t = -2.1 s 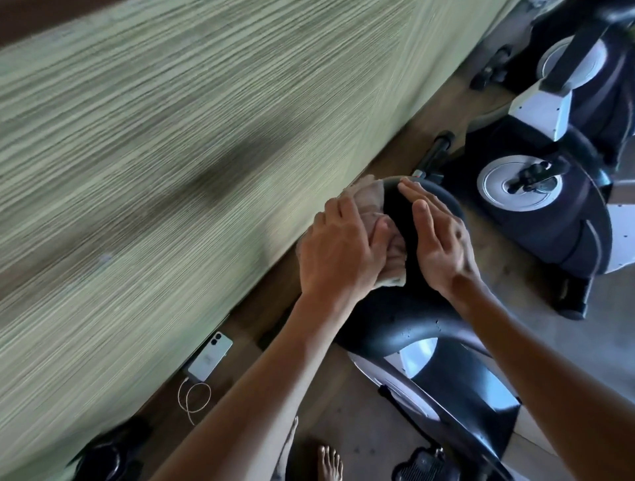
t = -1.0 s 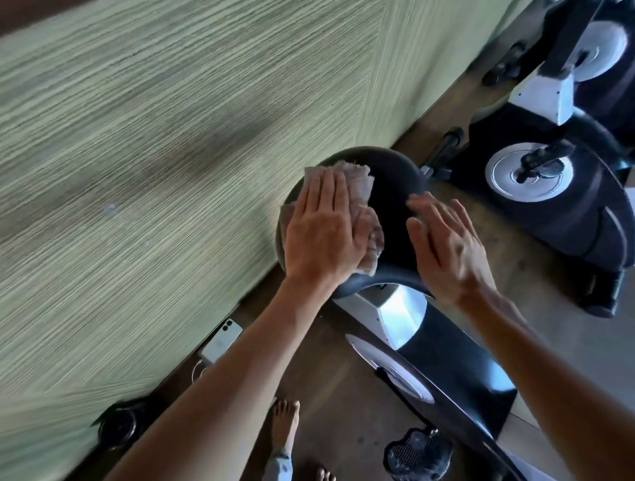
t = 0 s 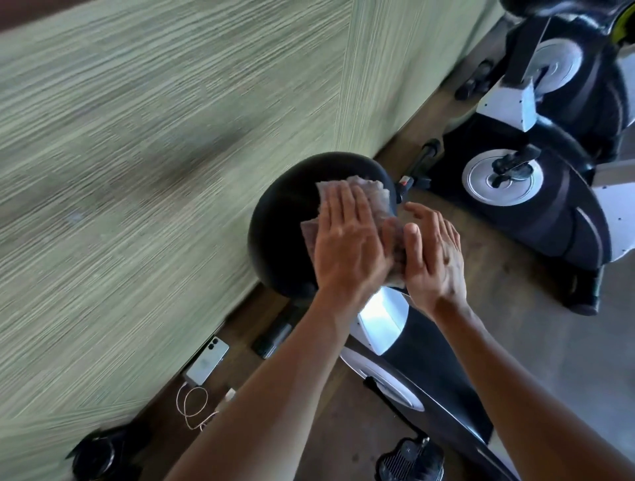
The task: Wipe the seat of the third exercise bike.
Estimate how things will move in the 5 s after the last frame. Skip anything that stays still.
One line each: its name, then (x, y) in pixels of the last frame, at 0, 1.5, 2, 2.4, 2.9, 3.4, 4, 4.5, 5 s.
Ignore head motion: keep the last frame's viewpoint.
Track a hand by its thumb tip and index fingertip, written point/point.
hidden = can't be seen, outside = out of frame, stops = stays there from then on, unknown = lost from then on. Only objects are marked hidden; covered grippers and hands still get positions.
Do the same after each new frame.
pale pink cleaning cloth: (359, 228) (389, 255) (392, 257) (395, 261) (385, 257) (372, 271) (391, 288) (400, 287) (354, 270)
left hand: (390, 221)/(351, 184) (339, 217)/(331, 185) (338, 214)/(331, 186) (338, 216)/(331, 185) (338, 216)/(332, 182) (334, 216)/(324, 214) (320, 259)/(318, 242) (317, 271)/(317, 238) (317, 259)/(320, 227)
right hand: (414, 223)/(407, 210) (389, 227)/(403, 222) (381, 248)/(401, 222) (368, 269)/(391, 222) (356, 275)/(387, 223) (346, 288)/(380, 228) (385, 299)/(398, 258) (392, 290)/(420, 259) (345, 274)/(364, 238)

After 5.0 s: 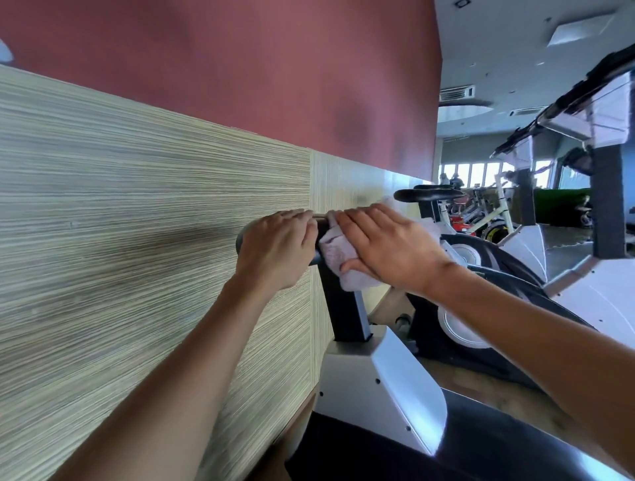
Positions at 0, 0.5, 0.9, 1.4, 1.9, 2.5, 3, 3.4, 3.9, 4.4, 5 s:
pale pink cleaning cloth: (347, 253) (354, 251) (374, 249) (377, 239) (330, 237) (309, 237) (294, 236) (284, 243) (276, 246) (263, 242) (286, 241)
left hand: (308, 217)/(307, 209) (312, 211)/(310, 211) (351, 227)/(340, 210) (406, 229)/(380, 212) (360, 240)/(364, 210) (356, 229)/(347, 204) (346, 234)/(340, 210) (309, 235)/(321, 217) (298, 237)/(307, 215) (300, 233)/(302, 214) (342, 227)/(324, 225)
right hand: (339, 257)/(346, 206) (334, 254)/(351, 212) (405, 238)/(390, 204) (434, 231)/(417, 218) (420, 236)/(411, 213) (424, 237)/(418, 209) (372, 231)/(368, 216) (373, 231)/(364, 211) (325, 233)/(311, 214) (326, 237)/(316, 206) (374, 238)/(362, 210)

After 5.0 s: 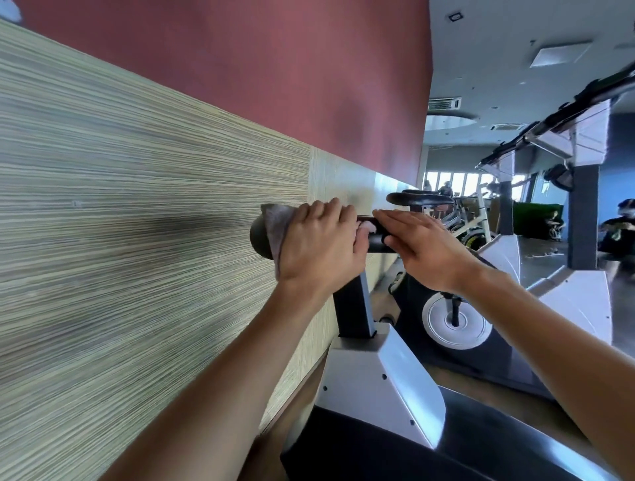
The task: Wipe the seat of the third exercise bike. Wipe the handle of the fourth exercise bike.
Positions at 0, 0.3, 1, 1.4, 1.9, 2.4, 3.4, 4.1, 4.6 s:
pale pink cleaning cloth: (303, 236) (292, 232) (300, 211) (372, 144) outside hidden hidden hidden hidden
left hand: (360, 225)/(340, 222) (349, 208)/(328, 221) (340, 206)/(334, 206) (434, 132)/(407, 150) outside unknown
right hand: (389, 238)/(377, 211) (397, 236)/(377, 212) (398, 259)/(377, 222) (455, 168)/(426, 183) outside unknown

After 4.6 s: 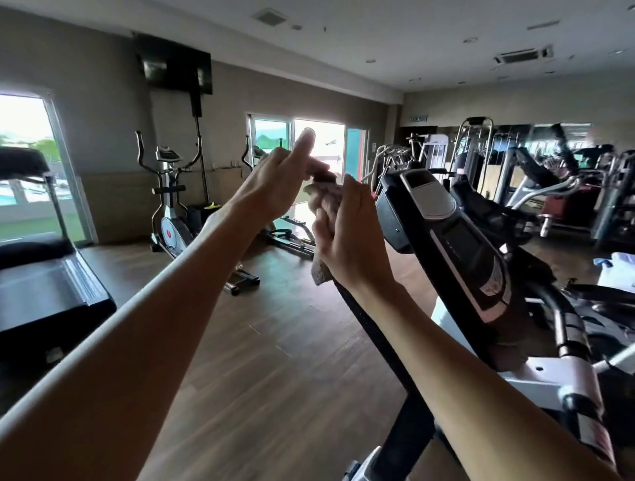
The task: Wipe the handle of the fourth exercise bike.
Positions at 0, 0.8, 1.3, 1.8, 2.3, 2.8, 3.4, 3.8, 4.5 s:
pale pink cleaning cloth: (325, 220) (334, 223) (340, 270) (330, 264) (325, 224) (326, 216) (330, 251) (327, 210) (324, 226)
left hand: (312, 127)/(336, 175) (313, 124)/(332, 181) (327, 138)/(324, 198) (320, 132)/(325, 188) (290, 124)/(333, 168) (291, 128)/(330, 167) (300, 130)/(337, 169) (296, 126)/(337, 168) (300, 132)/(335, 166)
right hand: (321, 214)/(343, 186) (345, 210)/(338, 178) (327, 241)/(325, 196) (315, 243)/(344, 195) (313, 217)/(346, 153) (311, 208)/(358, 157) (320, 244)/(356, 190) (313, 196)/(350, 154) (319, 202)/(333, 182)

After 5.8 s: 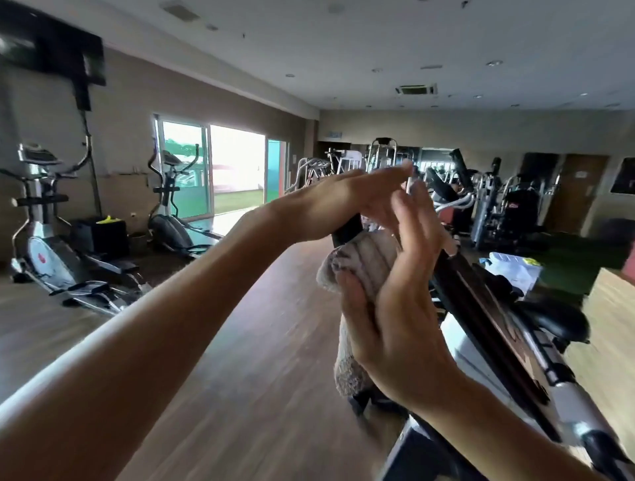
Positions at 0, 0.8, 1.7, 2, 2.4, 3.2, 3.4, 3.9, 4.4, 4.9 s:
pale pink cleaning cloth: (359, 293) (332, 275) (329, 266) (348, 320) (334, 266) (333, 256) (330, 255) (331, 253) outside (355, 378)
left hand: (390, 171)/(403, 228) (334, 113)/(440, 175) (344, 209)/(361, 214) (331, 212)/(342, 208) (341, 210)/(353, 203) (349, 208)/(361, 200) (345, 205)/(358, 198) (345, 202)/(362, 196) (341, 199)/(355, 197) (369, 267)/(362, 267)
right hand: (352, 261)/(399, 200) (340, 259)/(374, 207) (335, 239)/(360, 212) (370, 315)/(367, 273) (346, 253)/(336, 224) (339, 235)/(338, 216) (341, 238)/(329, 211) (341, 223)/(342, 191) (351, 462)/outside (355, 345)/(396, 355)

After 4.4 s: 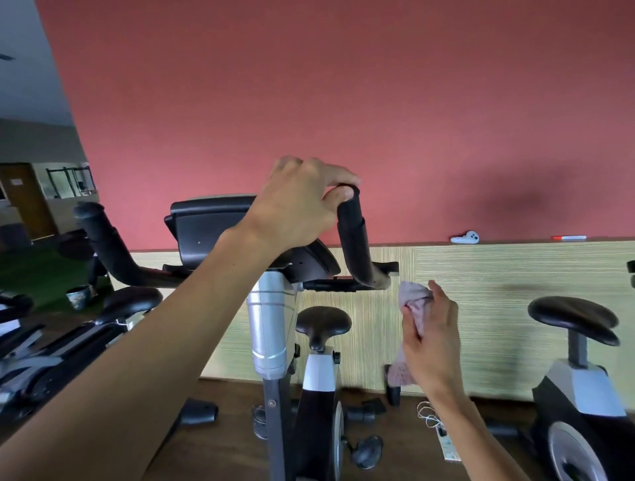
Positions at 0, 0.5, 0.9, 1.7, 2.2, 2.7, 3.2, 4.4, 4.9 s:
pale pink cleaning cloth: (414, 322) (383, 285) (380, 276) (385, 282) (381, 282) (386, 289) (387, 294) (382, 292) (387, 294)
left hand: (343, 186)/(357, 179) (362, 222)/(352, 230) (355, 218)/(332, 233) (378, 233)/(334, 229) (384, 272)/(373, 240) (393, 276)/(378, 244) (397, 284)/(375, 251) (390, 276)/(372, 259) (392, 278)/(371, 262)
right hand: (405, 311)/(432, 280) (358, 285)/(386, 250) (372, 276)/(387, 252) (358, 274)/(398, 251) (356, 281)/(393, 266) (372, 279)/(406, 274) (379, 290)/(408, 265) (384, 291)/(408, 267) (387, 293)/(411, 264)

